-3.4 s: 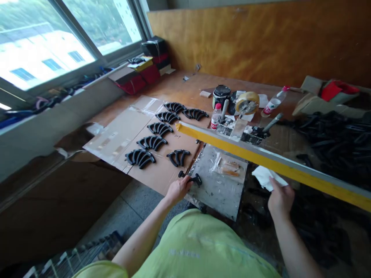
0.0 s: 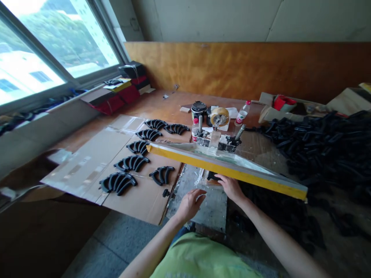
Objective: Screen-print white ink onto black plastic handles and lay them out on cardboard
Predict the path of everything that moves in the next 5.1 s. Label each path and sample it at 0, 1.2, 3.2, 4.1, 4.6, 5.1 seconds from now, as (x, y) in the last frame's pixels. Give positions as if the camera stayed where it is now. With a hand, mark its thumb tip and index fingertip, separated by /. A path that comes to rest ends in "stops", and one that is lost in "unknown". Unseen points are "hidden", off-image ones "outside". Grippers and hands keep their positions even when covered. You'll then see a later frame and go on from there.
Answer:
yellow-edged screen printing frame: (217, 163) (201, 191) (219, 160) (216, 158) (216, 158) (207, 190)
black plastic handle: (214, 178) hidden (212, 176) (151, 184) stops
black plastic handle: hidden hidden hidden (257, 191) (209, 178) hidden
left hand: (204, 196)/(206, 195) (172, 164)/(180, 163) (175, 147)/(181, 143) (152, 183)/(152, 195) (171, 146)/(180, 147) (171, 169)/(179, 169)

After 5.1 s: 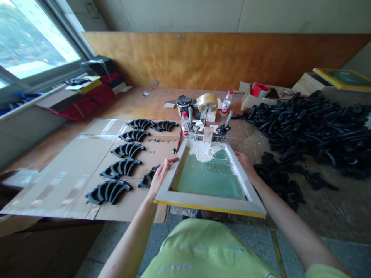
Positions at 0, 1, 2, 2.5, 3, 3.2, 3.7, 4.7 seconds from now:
yellow-edged screen printing frame: (208, 175) (204, 179) (212, 144) (212, 144) (212, 144) (216, 144) (210, 170) (204, 179)
small wooden squeegee: (208, 135) (205, 167) (208, 130) (208, 130) (208, 130) (208, 130) (208, 130) (208, 159)
black plastic handle: hidden hidden (197, 169) (143, 195) (141, 192) stops
black plastic handle: hidden hidden hidden hidden (215, 161) (207, 164) hidden hidden
left hand: (170, 161)/(177, 161) (181, 175)/(179, 170) (193, 171)/(199, 175) (143, 195)/(150, 199) (164, 161)/(168, 167) (170, 139)/(177, 141) (170, 155)/(178, 154) (181, 174)/(181, 169)
right hand: (235, 158)/(229, 153) (209, 167)/(202, 167) (201, 176)/(200, 174) (262, 168)/(254, 163) (219, 161)/(217, 159) (213, 165)/(210, 163) unknown

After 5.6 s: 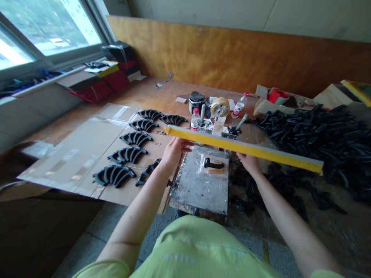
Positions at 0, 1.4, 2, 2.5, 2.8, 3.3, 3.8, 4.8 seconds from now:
yellow-edged screen printing frame: (233, 146) (193, 136) stops
black plastic handle: (142, 181) (136, 191) hidden hidden hidden hidden hidden hidden
black plastic handle: (213, 164) (213, 164) (213, 164) (213, 164) (213, 164) (213, 164) hidden (167, 171)
bunch of nested black plastic handles: (151, 170) (147, 166) (142, 169) (148, 149) (160, 130) (167, 127) (172, 129) (172, 129)
left hand: (184, 134)/(188, 132) (140, 192)/(143, 200) (147, 182)/(147, 180) (149, 163)/(149, 161) (157, 137)/(161, 139) (150, 168)/(154, 168) unknown
right hand: (235, 152)/(235, 151) (159, 171)/(159, 170) (152, 181)/(149, 173) (154, 163)/(154, 159) (163, 137)/(163, 138) (164, 136)/(166, 130) (188, 163)/(187, 160) (246, 168)/(241, 166)

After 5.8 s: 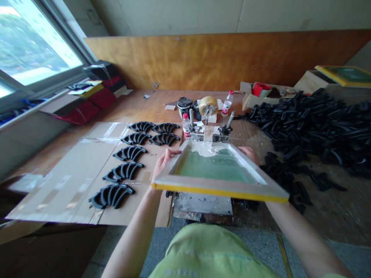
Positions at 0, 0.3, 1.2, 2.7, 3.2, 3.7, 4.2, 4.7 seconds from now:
yellow-edged screen printing frame: (213, 168) (208, 182) (205, 181) (215, 146) (215, 146) (211, 175) (205, 179) (206, 181)
small wooden squeegee: (209, 134) (208, 143) (209, 163) (210, 133) (210, 133) (210, 133) (206, 158) (208, 172)
black plastic handle: hidden hidden hidden (152, 186) (160, 186) (154, 183) stops
black plastic handle: hidden hidden hidden (242, 179) (215, 167) hidden hidden hidden
left hand: (170, 151)/(180, 155) (183, 177)/(180, 169) (183, 177)/(181, 171) (155, 182)/(158, 195) (163, 171)/(164, 177) (172, 160)/(180, 160) (183, 178)/(181, 171) (184, 178)/(181, 172)
right hand: (236, 153)/(231, 150) (209, 147)/(206, 138) (210, 165)/(208, 167) (247, 180)/(241, 177) (222, 171)/(216, 167) unknown

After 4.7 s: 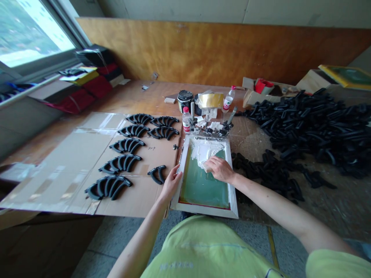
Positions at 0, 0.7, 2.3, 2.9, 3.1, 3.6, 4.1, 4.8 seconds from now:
yellow-edged screen printing frame: (206, 175) (223, 143) (212, 166) (206, 173) (206, 174) (208, 175) (221, 139) (221, 139)
small wooden squeegee: (209, 166) (211, 128) (211, 128) (207, 155) (211, 164) (209, 138) (215, 128) (215, 128)
black plastic handle: hidden (210, 161) (148, 182) stops
black plastic handle: hidden hidden hidden hidden hidden hidden (209, 160) (143, 193)
left hand: (183, 172)/(180, 166) (172, 136)/(180, 136) (168, 149)/(180, 150) (181, 174)/(180, 168) (181, 174)/(180, 168) (177, 168)/(178, 162) (183, 147)/(188, 147) (144, 190)/(149, 199)
right hand: (209, 164)/(205, 165) (220, 159)/(219, 154) (225, 157)/(222, 158) (210, 158)/(206, 158) (212, 165)/(208, 167) (210, 140)/(207, 129) (214, 164)/(214, 161) (246, 170)/(246, 168)

